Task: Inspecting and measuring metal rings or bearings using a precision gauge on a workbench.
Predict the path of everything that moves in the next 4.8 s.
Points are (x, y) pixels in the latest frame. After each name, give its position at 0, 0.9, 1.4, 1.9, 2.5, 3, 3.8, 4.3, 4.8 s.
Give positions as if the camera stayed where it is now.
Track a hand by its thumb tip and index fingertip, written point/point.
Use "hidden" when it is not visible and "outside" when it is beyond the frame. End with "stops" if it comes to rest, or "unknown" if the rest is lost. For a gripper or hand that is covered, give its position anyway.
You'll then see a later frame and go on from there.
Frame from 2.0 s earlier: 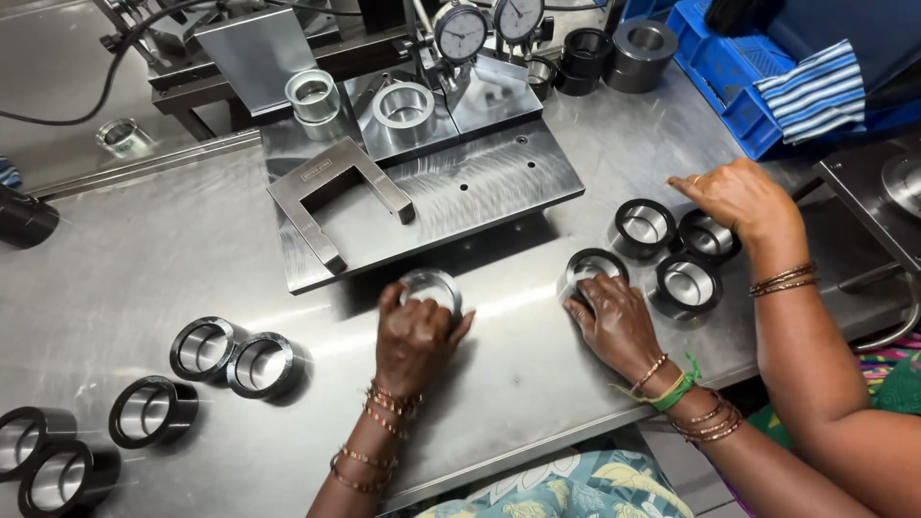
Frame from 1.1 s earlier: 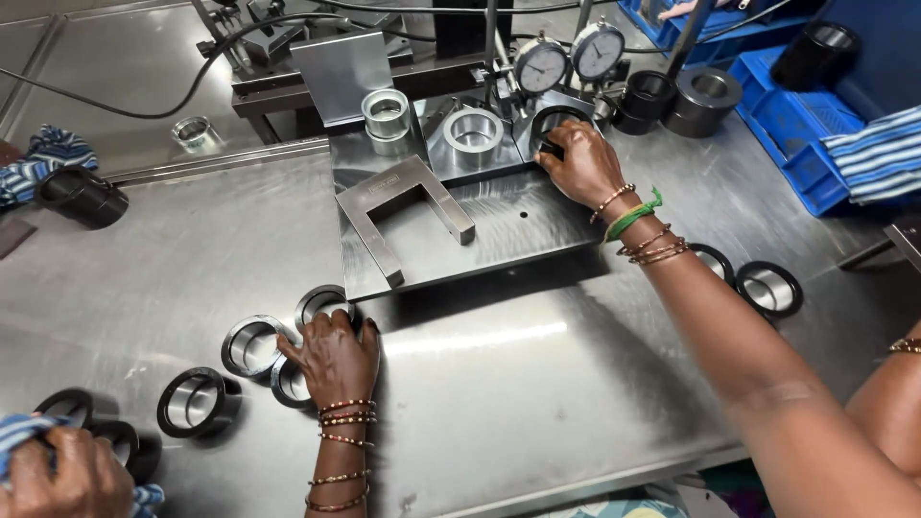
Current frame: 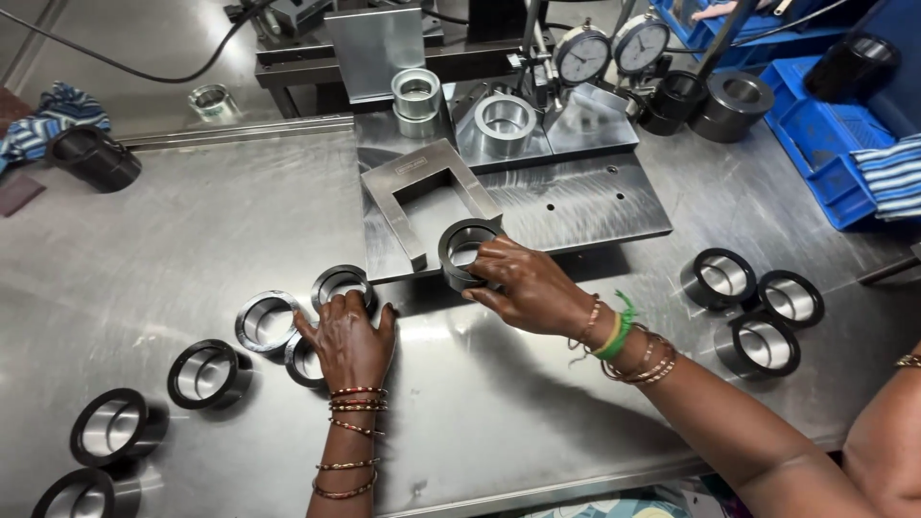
black metal ring with silver bore: (343, 291) (332, 274) stops
black metal ring with silver bore: (472, 253) (441, 219) (479, 287) (390, 323) (354, 297) (355, 297) (353, 310) (364, 310) (364, 310)
black metal ring with silver bore: (719, 276) (719, 276) (665, 293) (574, 335) (589, 117) (585, 114) (439, 216) (447, 213) (447, 214)
left hand: (390, 308)/(359, 304) (461, 226)/(434, 215) (519, 300)/(487, 310) (430, 339)/(398, 344) (395, 303)/(365, 310) (396, 305)/(370, 311) (390, 319)/(368, 325) (480, 232)/(446, 218) (507, 239)/(460, 237)
right hand: (466, 299)/(468, 276) (457, 285)/(439, 234) (632, 314)/(650, 293) (569, 364)/(564, 343) (568, 145)/(583, 124) (558, 141)/(574, 123) (426, 262)/(432, 239) (458, 297)/(457, 239) (487, 297)/(499, 262)

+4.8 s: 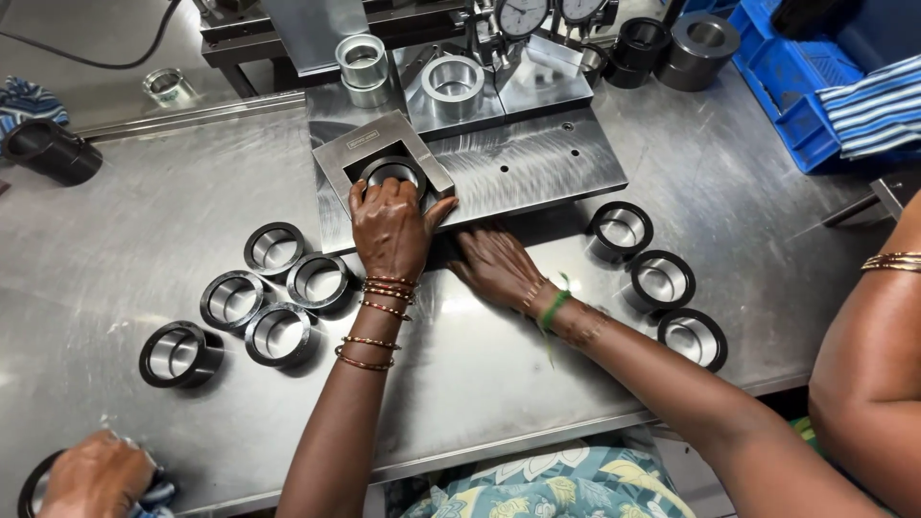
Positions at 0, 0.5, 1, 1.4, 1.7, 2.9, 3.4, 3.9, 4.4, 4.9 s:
black metal ring with silver bore: (319, 283) (319, 283) (319, 283) (263, 284) (244, 283) (219, 277) stops
black metal ring with silver bore: (391, 181) (434, 265) (350, 346) (323, 340) (295, 313) (278, 288) stops
black metal ring with silver bore: hidden hidden (389, 280) (328, 286) (311, 265) (285, 249) stops
black metal ring with silver bore: (619, 230) (619, 230) (619, 230) (619, 230) (619, 230) (564, 82) (553, 46) (531, 100) (403, 235) (389, 205)
black metal ring with silver bore: (279, 335) (279, 335) (279, 335) (243, 351) (215, 351) (211, 343) (211, 343) hidden hidden hidden
black metal ring with silver bore: (233, 301) (233, 301) (233, 301) (200, 308) (182, 304) (160, 293) (160, 293) (160, 293) hidden hidden
left hand: (459, 203)/(412, 205) (475, 281)/(443, 291) (397, 356)/(370, 373) (364, 351)/(312, 285) (330, 307)/(296, 268) (306, 274)/(269, 260) (309, 274)/(268, 259) (307, 273)/(265, 255) (316, 291)/(286, 281) (404, 236)/(377, 226)
right hand: (451, 264)/(463, 228) (453, 272)/(460, 274) (385, 321)/(388, 307) (354, 333)/(321, 298) (417, 303)/(401, 287) (550, 115)/(564, 87) (531, 79)/(542, 54) (523, 128)/(532, 113) (421, 274)/(418, 247) (394, 247)/(389, 222)

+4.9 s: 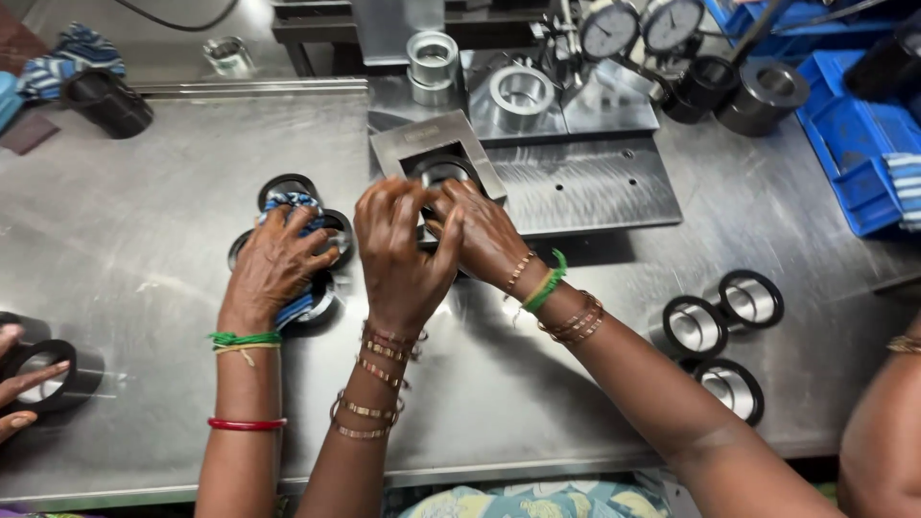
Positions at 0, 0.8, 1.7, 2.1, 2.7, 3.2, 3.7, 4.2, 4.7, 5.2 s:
black metal ring with silver bore: (446, 180) (438, 166) (343, 284) (265, 269) (275, 276) (272, 270) (275, 276) (249, 266) stops
black metal ring with silver bore: (694, 327) (694, 327) (665, 303) (642, 118) (612, 51) (592, 99) (464, 201) (450, 151) (452, 149) (465, 174)
black metal ring with silver bore: (750, 299) (750, 299) (750, 299) (750, 299) (750, 299) (750, 299) (750, 299) (750, 299) (750, 299) (719, 265)
left hand: (457, 211)/(432, 199) (498, 199)/(458, 177) (390, 282)/(362, 295) (310, 265)/(282, 271) (306, 260)/(278, 271) (298, 259)/(288, 272) (296, 266)/(288, 280) (375, 213)/(358, 222) (495, 184)/(452, 171) (499, 199)/(460, 200)
right hand: (436, 226)/(433, 201) (580, 310)/(603, 264) (634, 322)/(646, 308) (612, 150)/(632, 122) (582, 81)/(597, 62) (567, 133)/(584, 105) (456, 246)/(457, 224) (434, 200)/(436, 170) (662, 262)/(694, 228) (673, 288)/(687, 275)

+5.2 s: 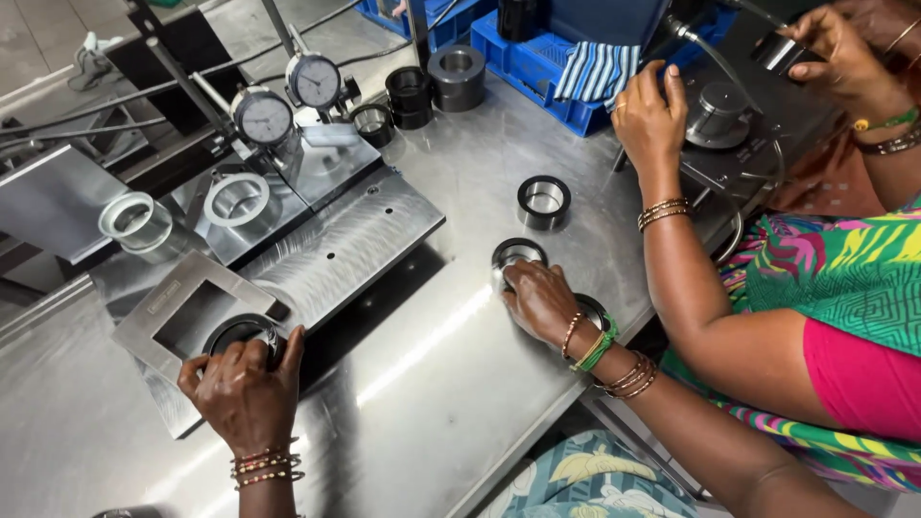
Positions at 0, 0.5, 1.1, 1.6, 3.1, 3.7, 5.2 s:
black metal ring with silver bore: (245, 342) (263, 481) outside outside outside outside outside
black metal ring with silver bore: (518, 263) (443, 343) (343, 185) (321, 151) (264, 338) (281, 333) (145, 460)
left hand: (304, 332)/(268, 358) (300, 470)/(274, 506) (191, 512)/outside (169, 506)/outside outside outside outside
right hand: (505, 297)/(508, 279) (437, 381)/(439, 364) (347, 220)/(349, 190) (315, 182)/(320, 169) (280, 380)/(275, 347) (292, 376)/(290, 345) unknown

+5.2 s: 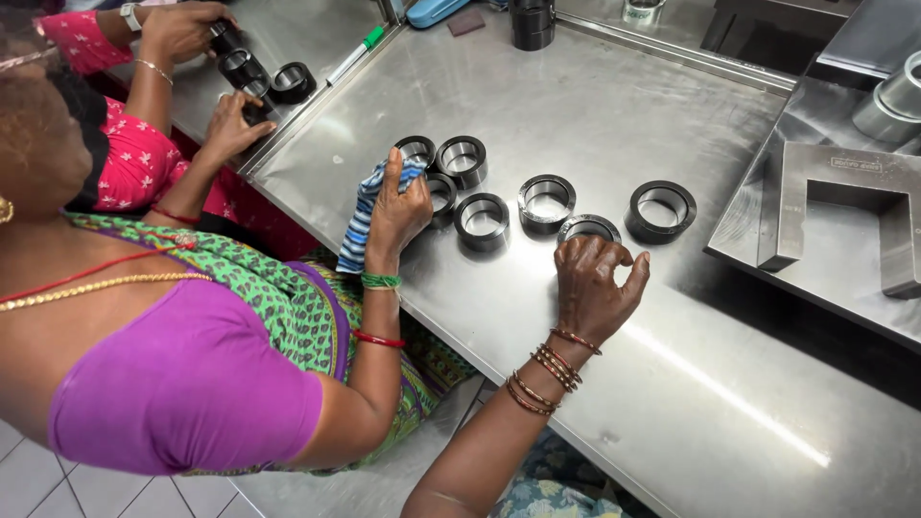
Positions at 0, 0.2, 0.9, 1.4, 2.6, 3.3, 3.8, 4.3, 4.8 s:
black metal ring with silver bore: hidden hidden outside outside outside (842, 210) (865, 211) (852, 264) (700, 283)
left hand: (646, 258)/(628, 266) (646, 260)/(629, 267) (624, 234)/(611, 238) (621, 234)/(606, 239) (636, 241)/(621, 251) (639, 251)/(622, 262) (869, 259)/(832, 196) (868, 308)/(823, 281) (713, 324)/(684, 309)

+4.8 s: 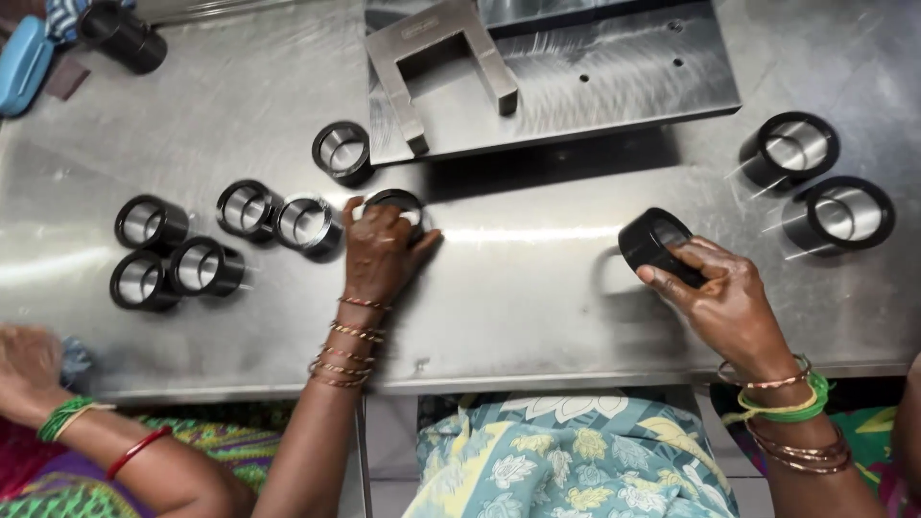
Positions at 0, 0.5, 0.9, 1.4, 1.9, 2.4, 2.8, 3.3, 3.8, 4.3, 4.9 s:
black metal ring with silver bore: (343, 150) (310, 137) (271, 149) (259, 157) (259, 157) (259, 157) (259, 157) (259, 157) (259, 157) (259, 157) hidden
black metal ring with silver bore: (391, 216) (350, 182) (327, 167) (323, 173) (324, 175) (309, 179) (309, 179) (309, 179) (309, 179) (309, 179) hidden
black metal ring with silver bore: (655, 245) outside outside outside (462, 129) (434, 82) (427, 70) (476, 164) (390, 229) (332, 220) (282, 228)
black metal ring with silver bore: (792, 148) (792, 148) (792, 148) (792, 148) (792, 148) (792, 148) (792, 148) (695, 163) (601, 230) outside outside
left hand: (437, 235)/(410, 239) (386, 195)/(321, 142) (362, 174)/(286, 149) (360, 175)/(281, 151) (362, 181)/(282, 152) (356, 159)/(297, 139) (490, 112)/(438, 71) (515, 183)/(482, 192) (432, 238)/(404, 247) (371, 214)/(346, 223) (313, 213)/(308, 241)
right hand: (642, 272)/(657, 250) (617, 7)/outside outside outside (463, 185)/(466, 151) (432, 141)/(434, 114) (569, 172)/(575, 127) (634, 197)/(665, 172) (588, 263)/(593, 244) outside outside

